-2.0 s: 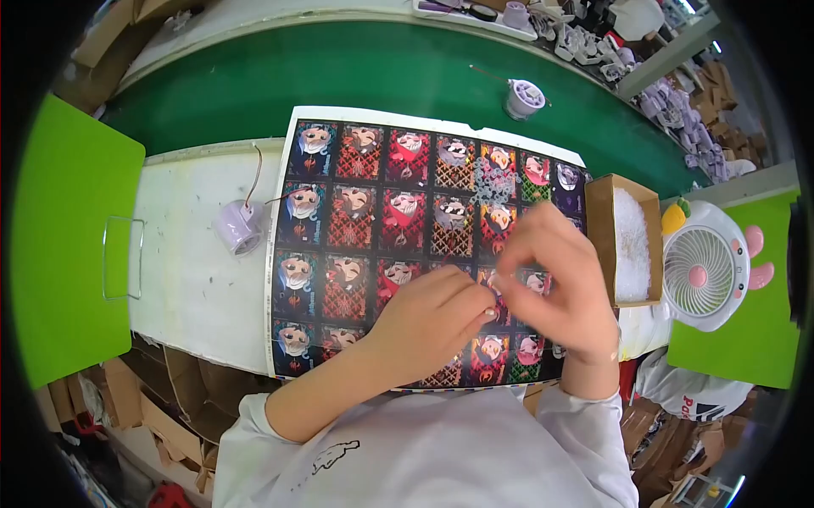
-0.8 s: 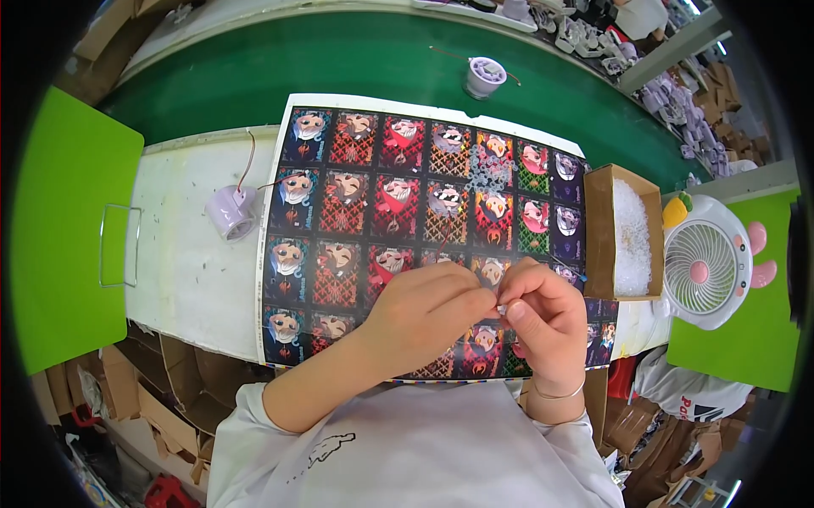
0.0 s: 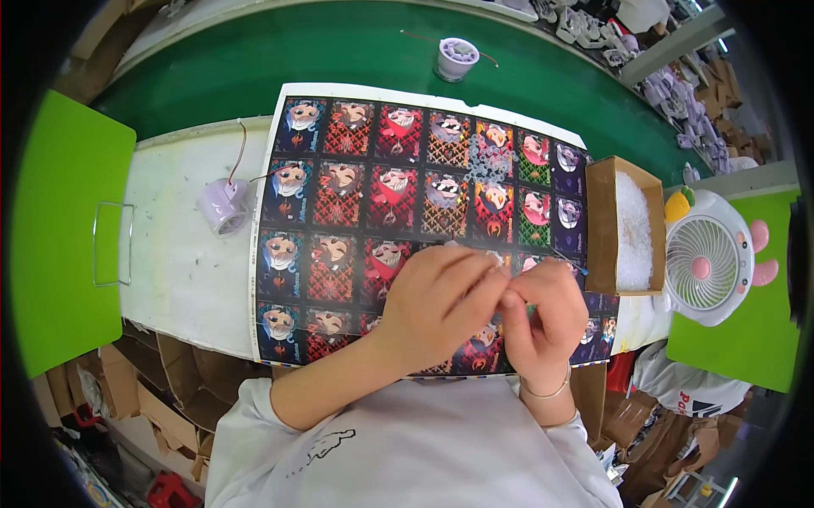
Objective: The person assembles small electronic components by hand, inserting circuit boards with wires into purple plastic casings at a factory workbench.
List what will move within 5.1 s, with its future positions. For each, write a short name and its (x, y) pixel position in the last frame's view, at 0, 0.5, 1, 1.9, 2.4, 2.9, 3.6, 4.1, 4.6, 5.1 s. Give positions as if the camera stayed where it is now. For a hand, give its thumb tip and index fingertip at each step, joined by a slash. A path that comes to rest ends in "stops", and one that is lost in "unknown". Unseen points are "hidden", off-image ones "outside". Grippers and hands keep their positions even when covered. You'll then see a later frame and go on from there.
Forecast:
purple plastic casing with wires: hidden (455, 290) (453, 290) (451, 294) (453, 292) (455, 291) (452, 296) (431, 298) hidden hidden
small blue-handled screwdriver: (568, 260) (568, 260) (568, 260) hidden hidden hidden (535, 259) (536, 243) (538, 221) (540, 187)
left hand: (486, 296)/(501, 272) (447, 280)/(463, 259) (436, 281)/(465, 250) (434, 283)/(463, 249) (438, 282)/(464, 248) (437, 275)/(461, 246) (440, 272)/(459, 259) (411, 317)/(427, 307) (447, 317)/(465, 293) (461, 311)/(479, 283)
right hand: (503, 290)/(507, 285) (535, 251)/(510, 249) (485, 278)/(478, 262) (469, 312)/(462, 278) (477, 310)/(466, 277) (475, 299)/(472, 265) (537, 270)/(543, 265) (490, 225)/(481, 208) (482, 260)/(488, 246) (491, 315)/(492, 295)

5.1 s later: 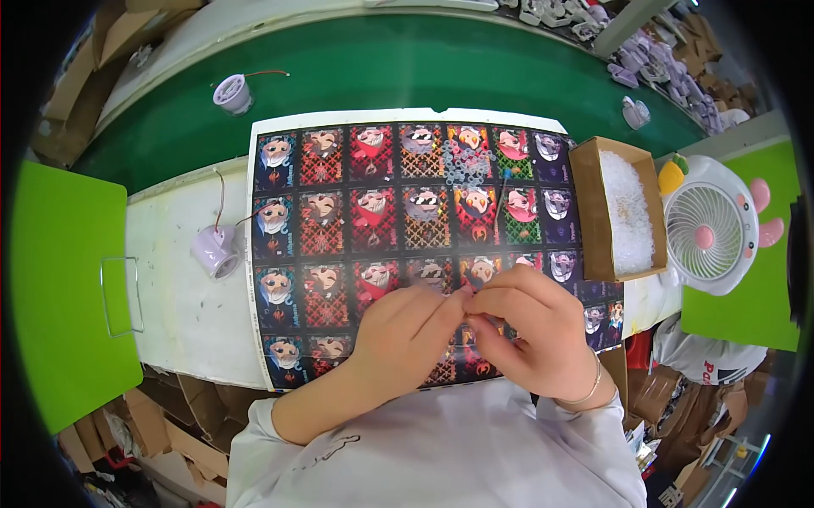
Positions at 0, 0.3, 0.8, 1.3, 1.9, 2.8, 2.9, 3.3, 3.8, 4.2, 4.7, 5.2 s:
purple plastic casing with wires: hidden hidden (463, 303) (450, 320) (444, 310) (445, 314) (445, 314) (444, 315) (445, 316) (444, 313) (422, 265) (379, 57)
purple plastic casing with wires: (635, 113) (635, 113) (635, 113) (635, 113) (635, 113) (635, 113) (635, 113) (635, 113) (635, 113) (635, 113) (635, 113) (538, 42)
left hand: (450, 324)/(462, 295) (450, 331)/(466, 302) (441, 300)/(455, 278) (437, 296)/(457, 270) (437, 291)/(462, 270) unknown
right hand: (477, 326)/(472, 308) (480, 320)/(477, 289) (500, 271)/(492, 260) (469, 292)/(455, 285) (497, 283)/(500, 276) (477, 313)/(479, 308) (471, 314)/(474, 308) (468, 310)/(470, 303) (465, 297)/(465, 288) (491, 277)/(484, 269) (415, 308)/(420, 233) (474, 41)/(487, 28)

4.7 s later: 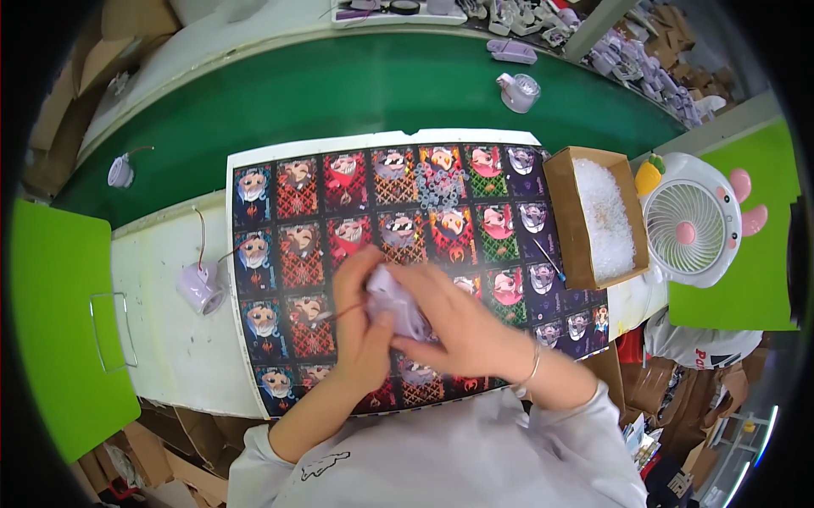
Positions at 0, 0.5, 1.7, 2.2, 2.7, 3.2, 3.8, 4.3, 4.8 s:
purple plastic casing with wires: (397, 305) (344, 95) stops
purple plastic casing with wires: (519, 93) (507, 53) hidden hidden hidden hidden (448, 313) stops
left hand: (383, 309)/(370, 256) (376, 292)/(380, 264) (430, 335)/(441, 322) (459, 355)/(469, 336) (462, 352)/(470, 328) (443, 324)/(443, 306) (434, 308)/(448, 287) (446, 311)/(451, 288) (439, 309)/(449, 286)
right hand: (399, 333)/(397, 262) (442, 58)/(455, 43) (446, 229)/(448, 226) (476, 371)/(479, 357) (484, 354)/(482, 347) (501, 315)/(507, 309) (461, 311)/(453, 298) (461, 305)/(455, 297) (461, 304)/(454, 296)

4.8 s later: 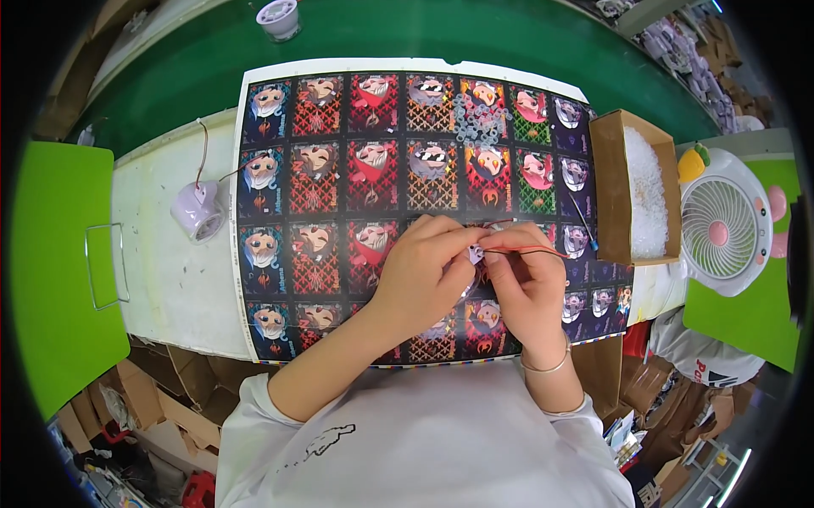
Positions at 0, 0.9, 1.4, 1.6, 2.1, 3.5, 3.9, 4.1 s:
purple plastic casing with wires: (468, 267) (473, 260) (465, 262) (468, 258) (469, 273) (429, 250) (428, 253) (460, 294)
left hand: (464, 256)/(479, 232) (460, 259)/(482, 231) (463, 259)/(475, 231) (463, 256)/(473, 227) (454, 251)/(474, 234) (469, 311)/(486, 286) (461, 296)/(470, 273) (451, 284)/(463, 263)
right hand: (490, 254)/(484, 243) (562, 223)/(566, 222) (488, 273)/(486, 261) (492, 269)/(487, 250) (544, 246)/(546, 235) (496, 312)/(505, 296) (506, 285)/(508, 274) (522, 225)/(528, 220)

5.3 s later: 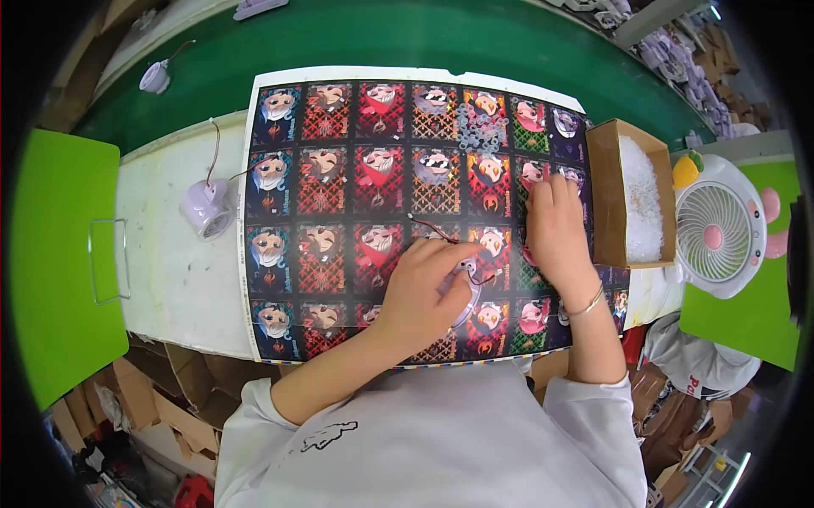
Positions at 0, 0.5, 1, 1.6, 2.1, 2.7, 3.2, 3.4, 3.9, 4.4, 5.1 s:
purple plastic casing with wires: (467, 290) (469, 287) (475, 291) (483, 303) (449, 286) (475, 31) (249, 23) stops
purple plastic casing with wires: (206, 207) (206, 207) (206, 207) (206, 207) (206, 207) (213, 199) (470, 200) (473, 211) (461, 233) (456, 237) (449, 249)
left hand: (455, 278)/(476, 252) (452, 277)/(471, 245) (454, 271)/(464, 244) (452, 273)/(460, 264) (444, 267)/(462, 237) (225, 201)/(208, 175) (459, 215)/(443, 156) (463, 210)/(461, 164) (453, 218)/(455, 184) (435, 212)/(453, 187) (429, 226)/(449, 204)
right hand: (536, 206)/(537, 196) (483, 286)/(485, 273) (496, 265)/(489, 257) (473, 251)/(464, 242) (524, 273)/(534, 239) (465, 52)/(476, 14) (447, 247)/(474, 165) (453, 243)/(476, 183) (441, 266)/(467, 205) (437, 274)/(462, 208) (440, 283)/(454, 217)

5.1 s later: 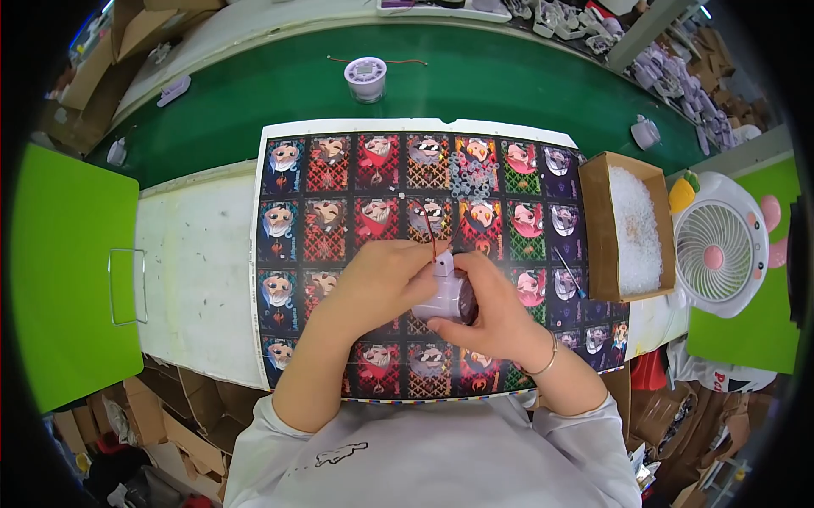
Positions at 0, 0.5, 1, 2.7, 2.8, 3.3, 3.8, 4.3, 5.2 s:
purple plastic casing with wires: (444, 292) (451, 292) (460, 286) (453, 292) (451, 291) hidden hidden hidden hidden
left hand: (425, 271)/(443, 249) (420, 263)/(429, 253) (435, 271)/(446, 254) (452, 260)/(459, 251) (453, 262)/(459, 253) (479, 317)/(498, 297) (476, 303)/(486, 283) (478, 316)/(487, 281) (483, 306)/(486, 293)
right hand: (436, 324)/(447, 263) (446, 325)/(449, 266) (450, 314)/(460, 261) (477, 301)/(472, 267) (485, 278)/(478, 250) (469, 204)/(469, 198) (491, 306)/(491, 294) (491, 298)/(497, 285) (499, 302)/(497, 291)

